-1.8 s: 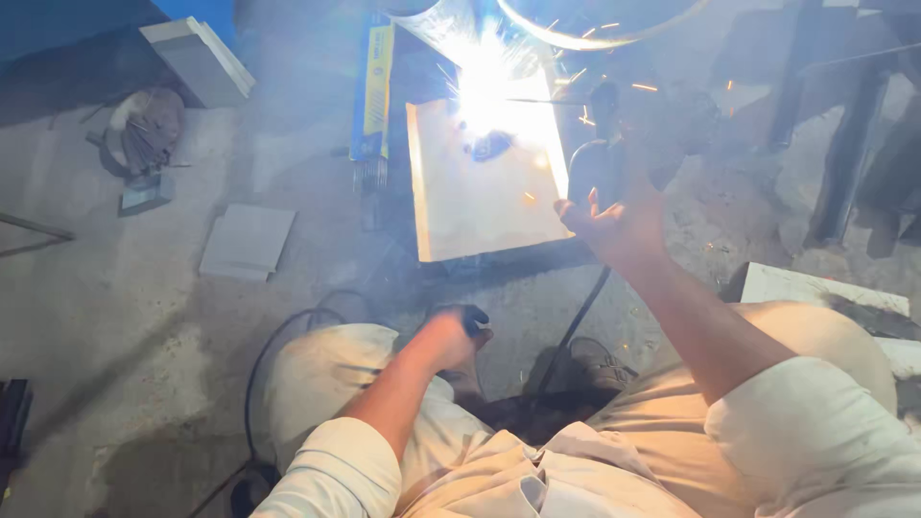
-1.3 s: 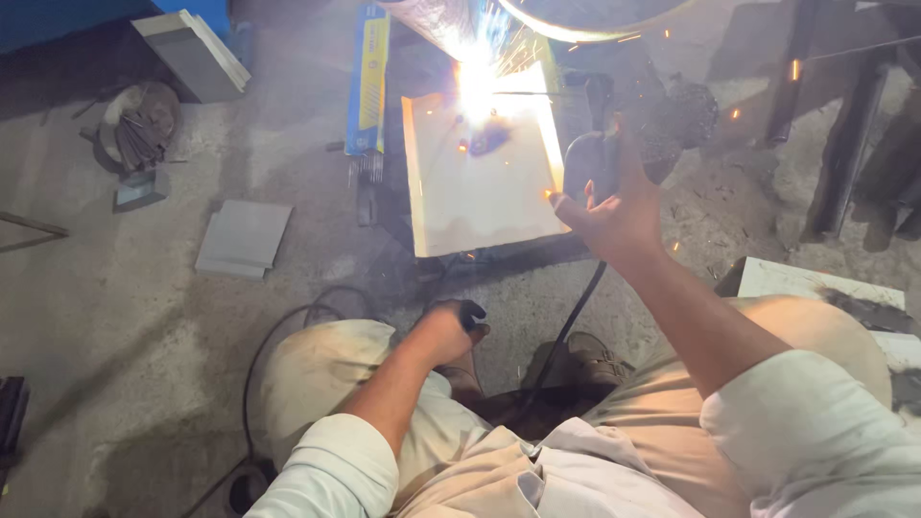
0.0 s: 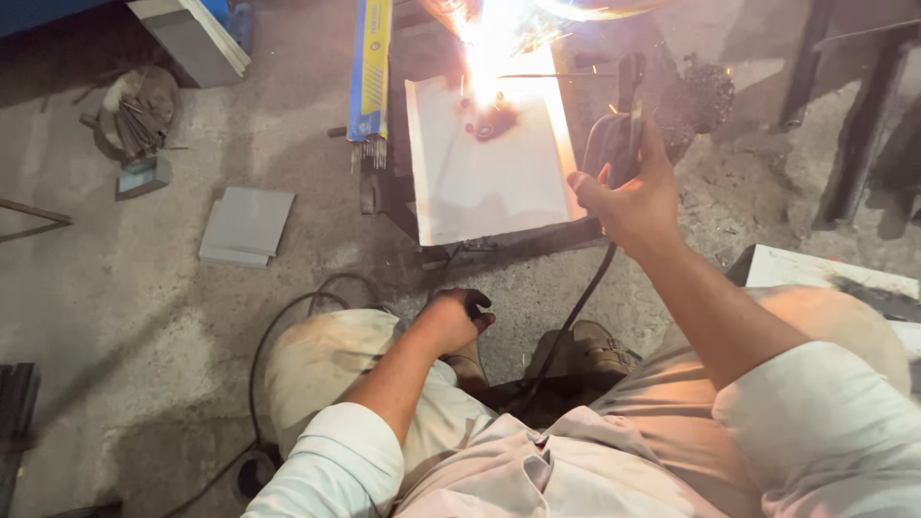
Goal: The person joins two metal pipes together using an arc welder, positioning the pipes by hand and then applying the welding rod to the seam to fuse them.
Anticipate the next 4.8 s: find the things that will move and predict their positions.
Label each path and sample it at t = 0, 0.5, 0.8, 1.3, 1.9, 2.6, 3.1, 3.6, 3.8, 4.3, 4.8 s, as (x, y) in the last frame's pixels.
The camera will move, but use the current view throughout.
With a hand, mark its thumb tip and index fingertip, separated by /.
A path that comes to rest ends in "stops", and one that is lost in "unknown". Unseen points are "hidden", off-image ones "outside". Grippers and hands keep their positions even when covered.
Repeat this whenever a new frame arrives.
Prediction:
black electrode holder with welding rod: (617, 138) (620, 134) (634, 127) (615, 136) (629, 133) (618, 140) (657, 124) (425, 220) (405, 196) (395, 181) (392, 181)
left hand: (492, 320)/(487, 303) (492, 319)/(486, 302) (491, 321)/(485, 304) (493, 319)/(487, 303) (495, 317)/(488, 301) (494, 322)/(488, 304) (570, 315)/(569, 308) (556, 328)/(547, 313) (550, 327)/(550, 311) stops
right hand: (575, 176)/(613, 121) (575, 175)/(616, 123) (581, 169)/(638, 99) (572, 179)/(633, 104) (581, 177)/(653, 96) (576, 186)/(640, 107) (644, 134)/(649, 107) (441, 245)/(440, 188) (424, 223)/(415, 171) (412, 209)/(400, 162) (406, 211)/(400, 162)

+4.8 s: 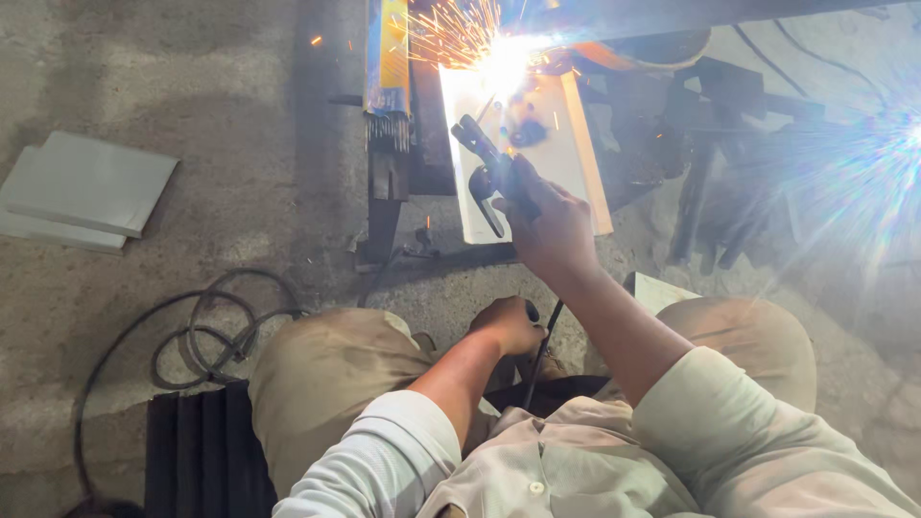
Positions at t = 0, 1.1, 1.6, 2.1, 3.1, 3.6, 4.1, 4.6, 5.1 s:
black electrode holder with welding rod: (498, 170) (506, 168) (511, 168) (513, 180) (516, 178) (516, 186) stops
left hand: (543, 335)/(530, 319) (546, 337)/(535, 320) (544, 335)/(530, 319) (539, 338)/(526, 322) (530, 338)/(519, 330) (530, 342)/(520, 330) (530, 340)/(517, 330) (525, 339)/(515, 328) (523, 337)/(515, 320)
right hand: (501, 203)/(518, 155) (509, 206)/(528, 156) (514, 202)/(538, 152) (515, 213)/(539, 164) (515, 217)/(534, 171) (517, 222)/(535, 175) (514, 224)/(533, 176) (518, 225)/(530, 177) (517, 226)/(531, 184)

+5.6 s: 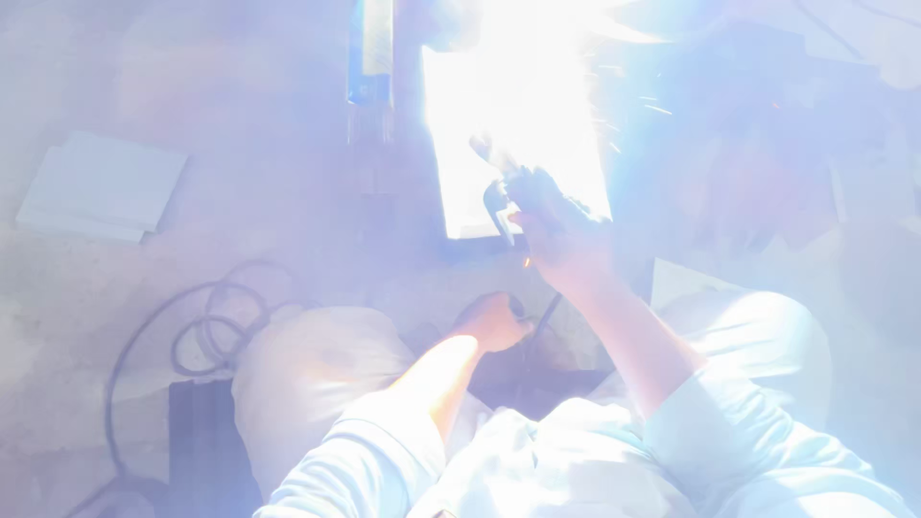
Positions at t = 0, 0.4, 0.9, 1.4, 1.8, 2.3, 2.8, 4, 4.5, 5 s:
black electrode holder with welding rod: (518, 187) (721, 255) (906, 293) (916, 419) (824, 395) (802, 379) stops
white metal plate with welded pipe: (515, 137) (515, 137) (515, 137) (515, 137) (515, 137) (497, 179) outside hidden hidden hidden
white metal plate with bracket: hidden hidden hidden (860, 379) (860, 379) (860, 379) (860, 379) (860, 379) (852, 379) (796, 369)
left hand: (531, 328)/(517, 313) (524, 332)/(512, 318) (527, 338)/(515, 317) (560, 261)/(528, 246) outside outside outside (441, 355)/(423, 323) (421, 373)/(408, 344) (452, 371)/(434, 358)
right hand: (522, 215)/(538, 166) (668, 248)/(679, 209) (841, 262)/(804, 260) (878, 395)/(838, 382) (747, 391)/(727, 387) (753, 416)/(749, 410) (752, 450)/(745, 443) (705, 444)/(709, 444) (712, 430)/(740, 425) (694, 436)/(734, 433)

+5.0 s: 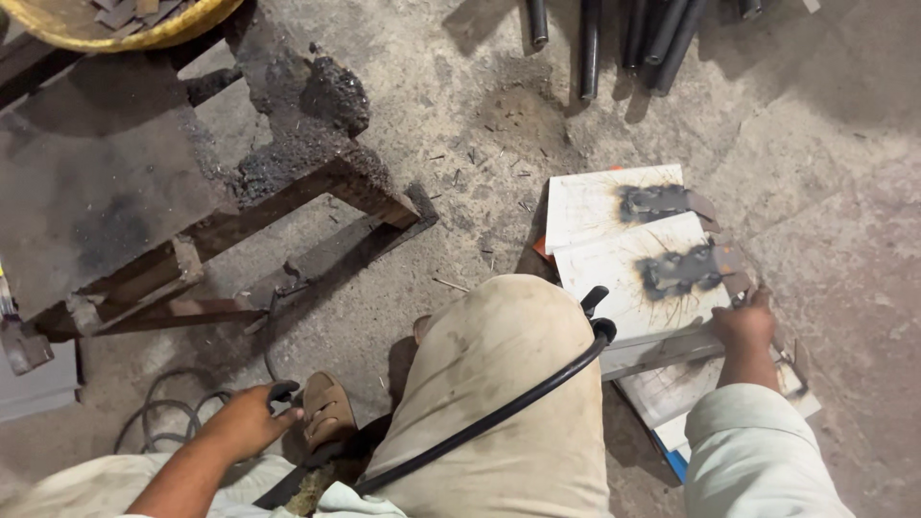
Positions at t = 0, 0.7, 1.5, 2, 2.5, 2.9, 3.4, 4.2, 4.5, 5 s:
white metal plate with bracket: (643, 285) (642, 264) (637, 275) (630, 266) (515, 117) outside outside outside outside (46, 184)
left hand: (302, 413)/(294, 399) (282, 407)/(267, 387) (283, 398)/(271, 376) (301, 379)/(293, 353) (317, 297)/(294, 240) (143, 390)/(134, 315) outside outside outside (158, 227)/(165, 185)
right hand: (708, 305)/(772, 278) (702, 292)/(756, 270) (691, 286)/(742, 268) (704, 261)/(749, 212) (740, 58)/outside (456, 11)/outside (382, 201)/(390, 129) (442, 154)/(455, 99) (414, 154)/(429, 98) (407, 167)/(418, 113)

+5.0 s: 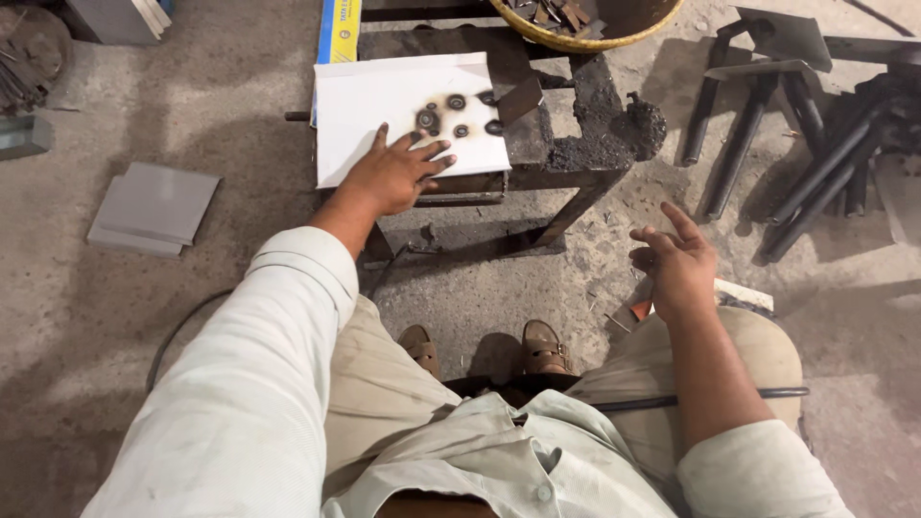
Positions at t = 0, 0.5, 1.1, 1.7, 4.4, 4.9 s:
white metal plate with bracket: (410, 118) (408, 114) (401, 138) stops
black metal pipe: hidden hidden hidden (222, 480) (61, 172) (129, 154)
left hand: (434, 182)/(454, 160) (441, 188)/(451, 154) (189, 440)/(177, 448) (247, 507)/(233, 504) (88, 164)/(89, 148) (233, 170)/(143, 142)
right hand: (650, 231)/(663, 205) (647, 234)/(662, 207) outside/(235, 435) outside/(204, 465) unknown

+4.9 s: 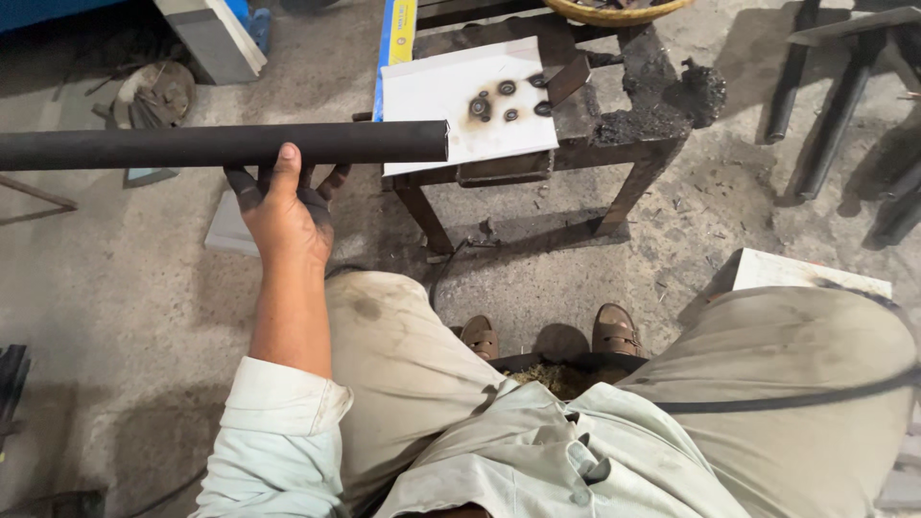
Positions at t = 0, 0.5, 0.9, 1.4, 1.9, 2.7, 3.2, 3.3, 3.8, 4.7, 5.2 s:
black electrode holder with welding rod: hidden (778, 128) (639, 110) (641, 120) (632, 124) (779, 106) (767, 77) (769, 81) (731, 82) (721, 78) (715, 84)
black metal pipe: (216, 145) (326, 150) (349, 144) (363, 145) (367, 146) (330, 142) (342, 49) (355, 48) (409, 50) (450, 49) (447, 50)
left hand: (290, 150)/(226, 139) (377, 159)/(345, 135) (417, 164)/(395, 133) (424, 166)/(396, 135) (423, 168)/(399, 133) (394, 148)/(347, 125) (406, 60)/(326, 55) (418, 54)/(331, 47) (449, 54)/(366, 41) (459, 50)/(387, 23) (462, 47)/(396, 21)

